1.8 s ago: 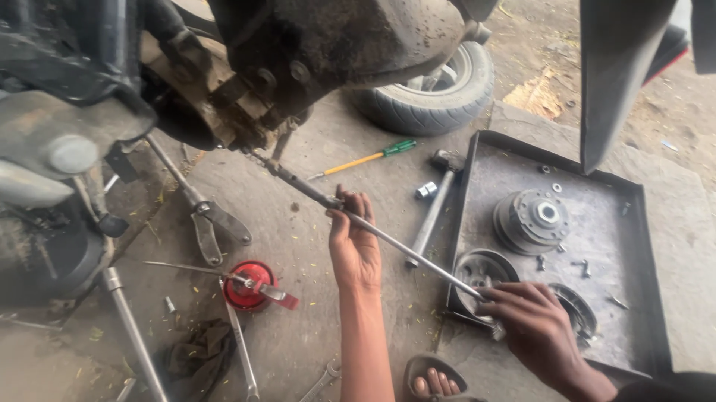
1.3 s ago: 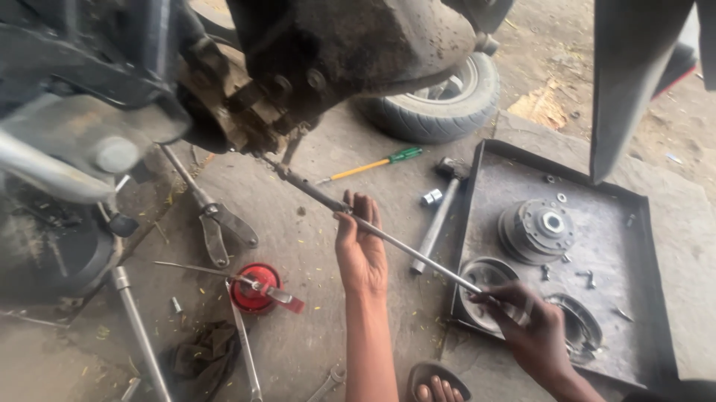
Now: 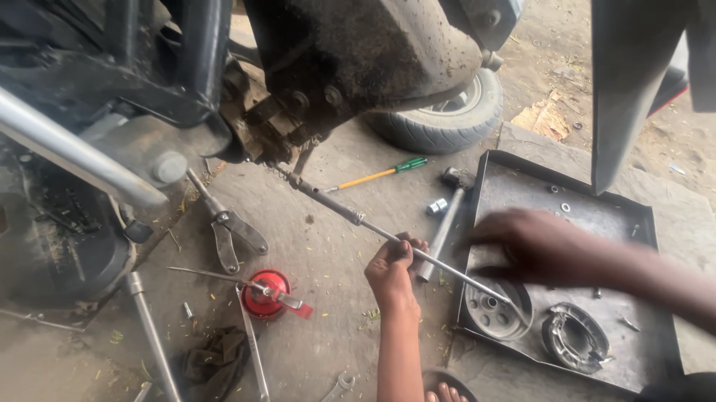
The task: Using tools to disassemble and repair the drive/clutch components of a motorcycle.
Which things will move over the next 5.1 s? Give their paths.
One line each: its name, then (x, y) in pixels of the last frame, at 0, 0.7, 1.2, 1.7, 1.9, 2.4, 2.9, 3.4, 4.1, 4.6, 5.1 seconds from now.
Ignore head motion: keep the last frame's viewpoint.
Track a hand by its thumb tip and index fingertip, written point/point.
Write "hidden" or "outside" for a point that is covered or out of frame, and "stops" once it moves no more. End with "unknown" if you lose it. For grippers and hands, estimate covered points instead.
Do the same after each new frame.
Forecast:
left hand: (409, 244)/(411, 235) (406, 242)/(399, 231) (413, 243)/(412, 236) (414, 235)/(416, 228) (416, 231)/(420, 231) (410, 240)/(413, 228) (414, 236)/(417, 227) (416, 238)/(415, 232) (417, 240)/(415, 231) (412, 243)/(412, 224) (429, 251)/(430, 239)
right hand: (473, 271)/(453, 252) (382, 225)/(374, 229) (386, 227)/(386, 220) (379, 216)/(370, 227) (378, 223)/(378, 218) (377, 217)/(366, 223) (376, 221)/(382, 213) (382, 223)/(380, 219) (380, 229)/(383, 223) (372, 225)/(373, 231) (383, 236)/(384, 242)

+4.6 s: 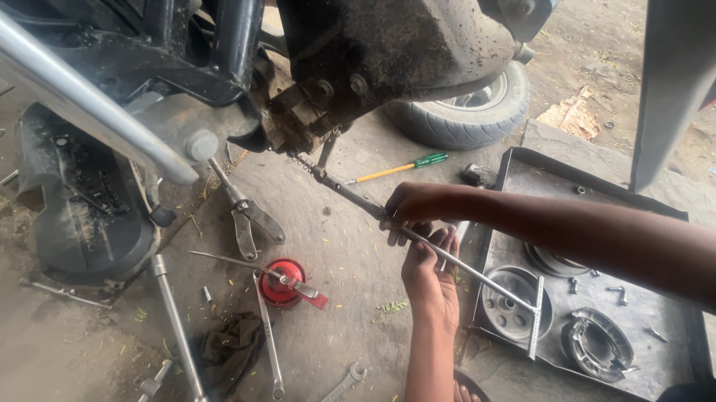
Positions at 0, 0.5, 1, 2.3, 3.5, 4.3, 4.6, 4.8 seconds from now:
long T-handle socket wrench: (425, 241) (436, 253) (423, 292) (337, 273) stops
small coil spring: (304, 164) (304, 164) (304, 164) (298, 157) (315, 171) (313, 195) (325, 192) (326, 193)
curved metal brake lever arm: (327, 152) (327, 152) (327, 152) (318, 140) (327, 141) (334, 148) stops
left hand: (427, 244)/(427, 225) (444, 253)/(445, 241) (408, 284)/(420, 271) (286, 142)/(286, 141) (315, 159)/(320, 161) (335, 177)/(330, 173) (331, 179)/(326, 175) (323, 189)/(316, 176)
right hand: (386, 225)/(387, 230) (397, 236)/(397, 242) (391, 266)/(385, 269) (328, 171)/(334, 172) (341, 182)/(347, 172) (358, 168)/(347, 170) stops

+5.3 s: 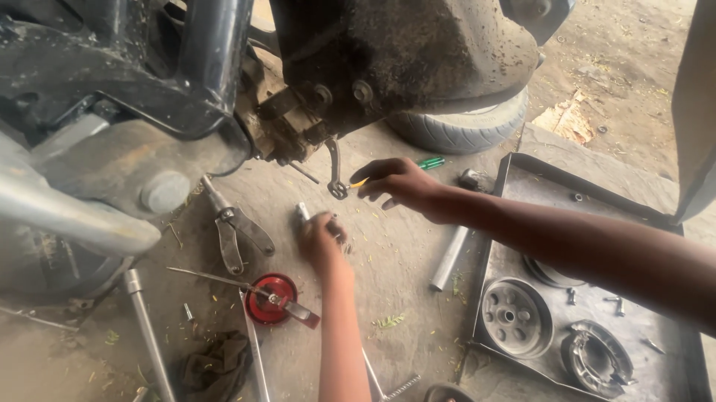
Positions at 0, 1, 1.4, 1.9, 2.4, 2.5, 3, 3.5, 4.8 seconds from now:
small coil spring: (337, 232) hidden hidden (521, 271) stops
red oil can: (272, 298) (272, 298) (272, 298) (272, 298) (272, 298) (272, 298) (272, 298) (272, 298) (261, 338)
curved metal brake lever arm: (336, 165) (336, 165) (336, 165) (336, 165) (346, 177) (342, 177) hidden hidden (334, 176)
left hand: (328, 217)/(328, 213) (499, 235)/(498, 241) (500, 248)/(489, 235) (467, 332)/(451, 310) (184, 392)/(171, 368) (180, 385)/(172, 353) (243, 322)/(227, 298) (231, 305)/(226, 278) (203, 367)/(206, 330)
right hand: (364, 190)/(352, 184) (422, 173)/(413, 172) (412, 186)/(405, 185) (374, 214)/(366, 215) (344, 200)/(346, 213) (344, 199)/(344, 211) (326, 202)/(327, 201) (324, 205)/(310, 176) (356, 200)/(361, 205)

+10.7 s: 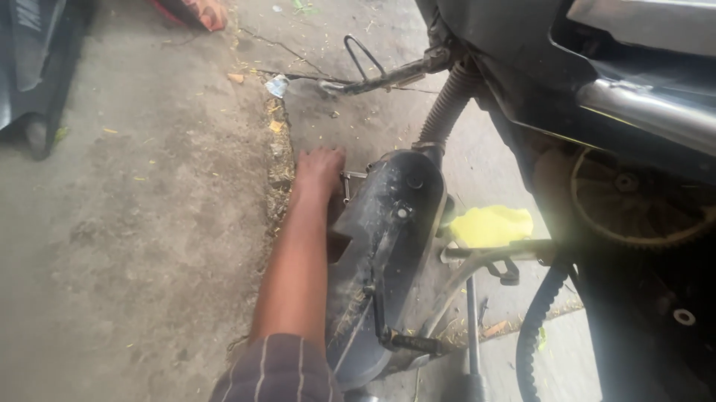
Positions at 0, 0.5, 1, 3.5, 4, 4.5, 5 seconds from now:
chrome T-handle socket wrench: (348, 186) (315, 162) (228, 161) hidden hidden outside outside
left hand: (330, 189)/(337, 160) (297, 130)/(286, 115) (210, 76)/(165, 60) unknown

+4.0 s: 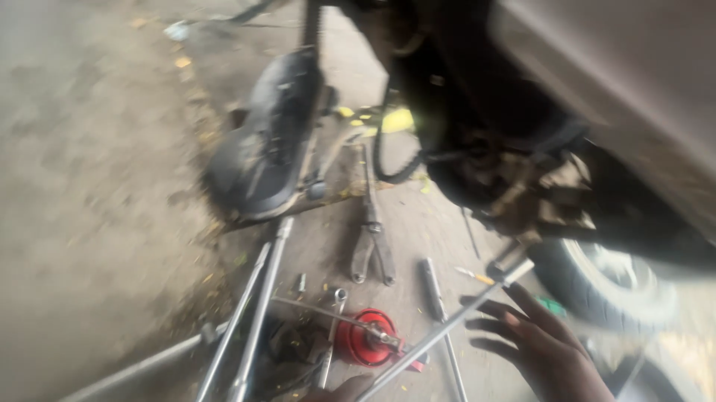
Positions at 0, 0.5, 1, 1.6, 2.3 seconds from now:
chrome T-handle socket wrench: hidden (464, 300) (411, 300) (402, 320) (415, 315)
right hand: (518, 320)/(501, 287) (506, 322)/(500, 295) (473, 297)/(477, 263) (498, 294)/(481, 286) (496, 336)/(494, 317)

